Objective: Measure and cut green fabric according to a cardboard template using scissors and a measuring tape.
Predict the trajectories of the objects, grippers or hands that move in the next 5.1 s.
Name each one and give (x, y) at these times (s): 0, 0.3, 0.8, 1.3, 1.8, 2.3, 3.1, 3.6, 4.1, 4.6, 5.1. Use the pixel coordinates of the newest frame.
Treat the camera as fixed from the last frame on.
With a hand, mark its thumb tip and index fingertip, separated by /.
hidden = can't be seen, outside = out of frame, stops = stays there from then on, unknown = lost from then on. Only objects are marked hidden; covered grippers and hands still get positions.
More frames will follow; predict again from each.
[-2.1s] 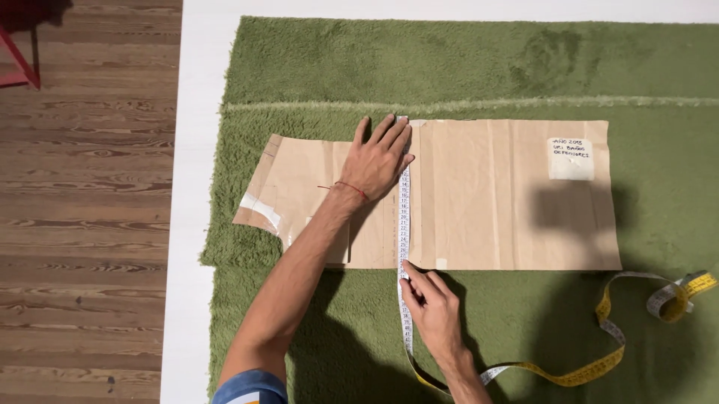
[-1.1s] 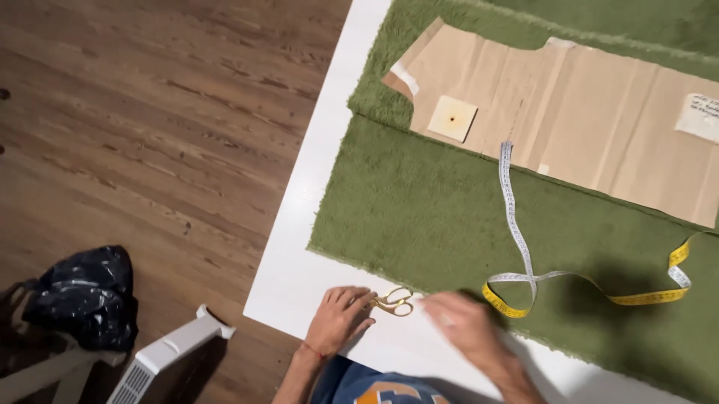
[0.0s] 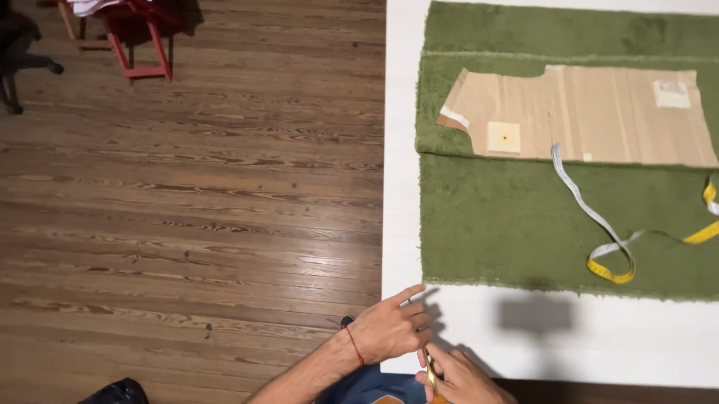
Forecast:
gold-handled scissors: (428, 366) (479, 313) (503, 254) (470, 214) (466, 214) (463, 208) (456, 193) (456, 193) (457, 191) (459, 185) (463, 193)
left hand: (418, 341)/(432, 329) (479, 234)/(484, 213) (464, 141)/(447, 111) (452, 178)/(451, 164) (449, 177)/(451, 166) (447, 171)/(450, 161) (448, 165)/(449, 160) (448, 164)/(448, 160) (448, 165)/(448, 161) (448, 167)/(447, 163) (447, 168)/(450, 152)
right hand: (417, 378)/(428, 371) (467, 340)/(457, 344) (501, 273)/(496, 285) (476, 221)/(469, 244) (474, 218)/(466, 241) (469, 213)/(462, 236) (455, 201)/(448, 224) (456, 203)/(449, 222) (456, 203)/(451, 221) (462, 195)/(455, 214) (472, 196)/(466, 220)

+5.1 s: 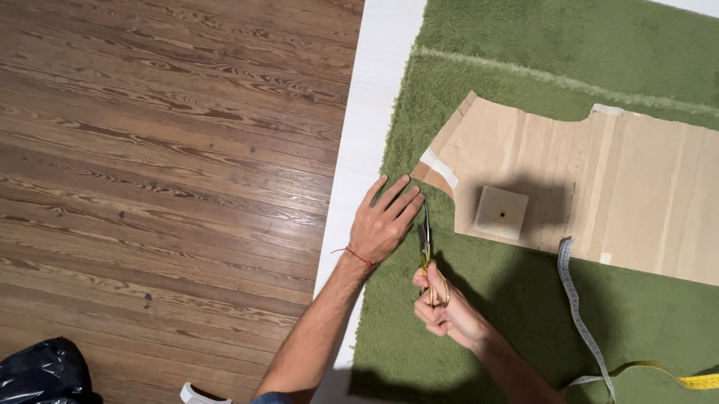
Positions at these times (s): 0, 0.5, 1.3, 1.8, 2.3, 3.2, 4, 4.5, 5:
gold-handled scissors: (426, 255) (423, 239) (430, 233) (437, 230) (442, 221) (445, 207) (442, 200) (435, 195) (425, 189)
left hand: (410, 214)/(417, 195) (409, 220)/(415, 201) (407, 218)/(412, 207) (405, 221)/(412, 209) (403, 219)/(409, 210) (401, 219)/(405, 214) (400, 221)/(404, 214) (402, 225)/(405, 217) (402, 231)/(406, 219)
right hand: (436, 265)/(424, 291) (432, 252)/(418, 280) (436, 254)/(427, 273) (442, 255)/(444, 270) (455, 244)/(456, 259) (465, 230)/(486, 240) (471, 223)/(488, 232) (466, 220)/(474, 225) (459, 213)/(462, 218)

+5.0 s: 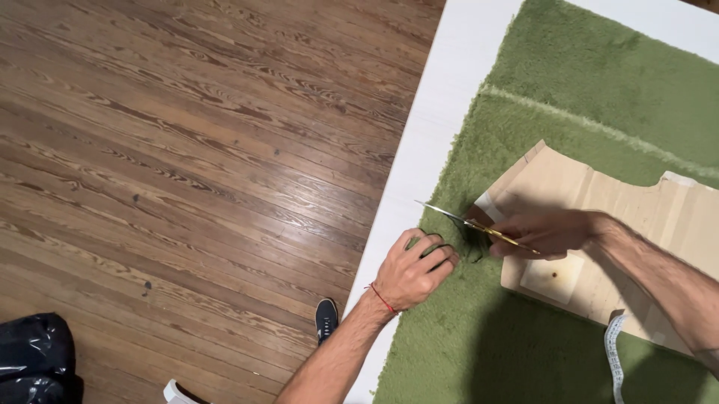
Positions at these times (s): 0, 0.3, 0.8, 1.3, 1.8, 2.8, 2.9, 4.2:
gold-handled scissors: (465, 222) (463, 216) (568, 202) (519, 243) (603, 305) outside outside (481, 246)
small green fabric scrap: (438, 247) (442, 240) (421, 269) (399, 296) (454, 354) (500, 377) stops
left hand: (446, 270)/(451, 258) (448, 265)/(452, 255) (431, 301)/(424, 282) (412, 331)/(404, 316) (464, 389)/(469, 368) (445, 299)/(450, 246) (421, 314)/(427, 262) (499, 176)/(530, 128)
right hand: (500, 252)/(503, 256) (494, 244)/(507, 248) (523, 231)/(523, 235) (484, 247)/(510, 229) (569, 299)/(562, 297) outside outside (463, 260)/(443, 264)

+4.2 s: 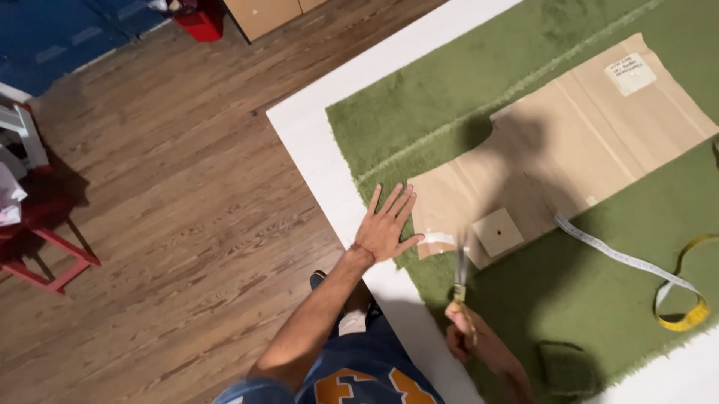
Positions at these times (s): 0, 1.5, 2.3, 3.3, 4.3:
gold-handled scissors: (460, 291) (426, 303) (427, 302) (421, 288) (419, 285)
left hand: (424, 238)/(413, 193) (413, 241)/(414, 214) (405, 264)/(403, 255) (408, 270)/(406, 260) (406, 270)/(404, 262)
right hand: (457, 315)/(450, 326) (429, 322)/(428, 341) (434, 322)/(433, 342) (419, 307)/(417, 322) (413, 304)/(414, 318)

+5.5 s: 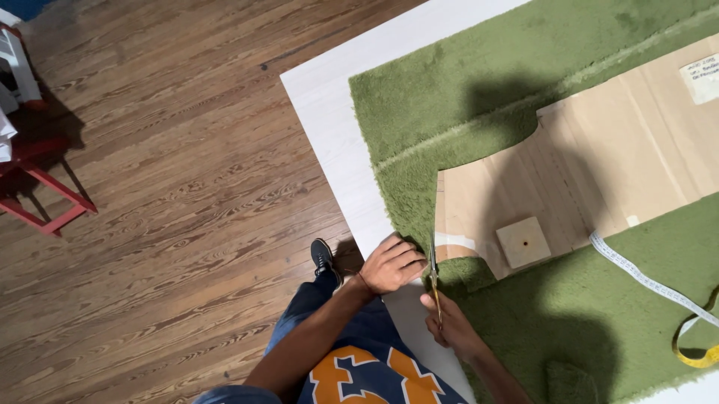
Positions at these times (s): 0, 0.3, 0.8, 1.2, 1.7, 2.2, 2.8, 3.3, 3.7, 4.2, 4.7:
left hand: (421, 269)/(422, 262) (424, 261)/(421, 237) (423, 258)/(422, 233) (415, 253)/(420, 241) (415, 258)/(423, 247) (415, 263)/(411, 238) (415, 234)/(407, 246) (418, 219)/(408, 217) (419, 218)/(394, 206) (423, 208)/(415, 207) (424, 217)/(396, 187)
right hand: (425, 296)/(423, 305) (430, 293)/(422, 305) (431, 293)/(425, 312) (432, 292)/(420, 309) (429, 285)/(425, 304) (429, 285)/(427, 306) (437, 283)/(430, 304) (435, 283)/(429, 304) (433, 282)/(421, 302) (433, 283)/(420, 301) (428, 279)/(423, 297)

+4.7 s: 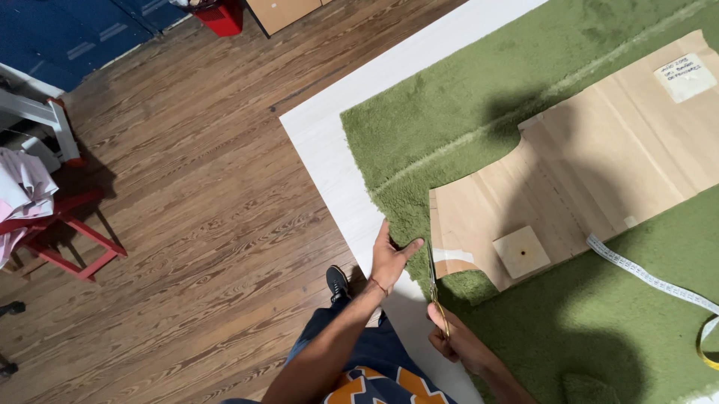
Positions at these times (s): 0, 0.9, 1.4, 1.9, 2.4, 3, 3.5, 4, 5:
gold-handled scissors: (434, 290) (434, 287) (434, 286) (434, 282) (434, 278) (434, 277) (509, 340) (548, 260) (516, 227)
square wooden pattern weight: (521, 252) (521, 252) (521, 252) (521, 252) (521, 252) (521, 252) (521, 252) (524, 257) (481, 220)
left hand: (423, 242)/(393, 215) (424, 263)/(382, 212) (424, 265)/(386, 212) (425, 271)/(386, 217) (426, 274)/(388, 220) (429, 277)/(391, 221) (417, 279)/(380, 230) (457, 271)/(459, 220) (452, 272)/(449, 220)
right hand: (432, 304)/(430, 323) (429, 301)/(427, 317) (428, 301)/(429, 316) (427, 297)/(427, 311) (426, 293)/(424, 305) (434, 292)/(428, 310) (496, 356)/(494, 347) (506, 273)/(558, 258) (471, 245)/(518, 227)

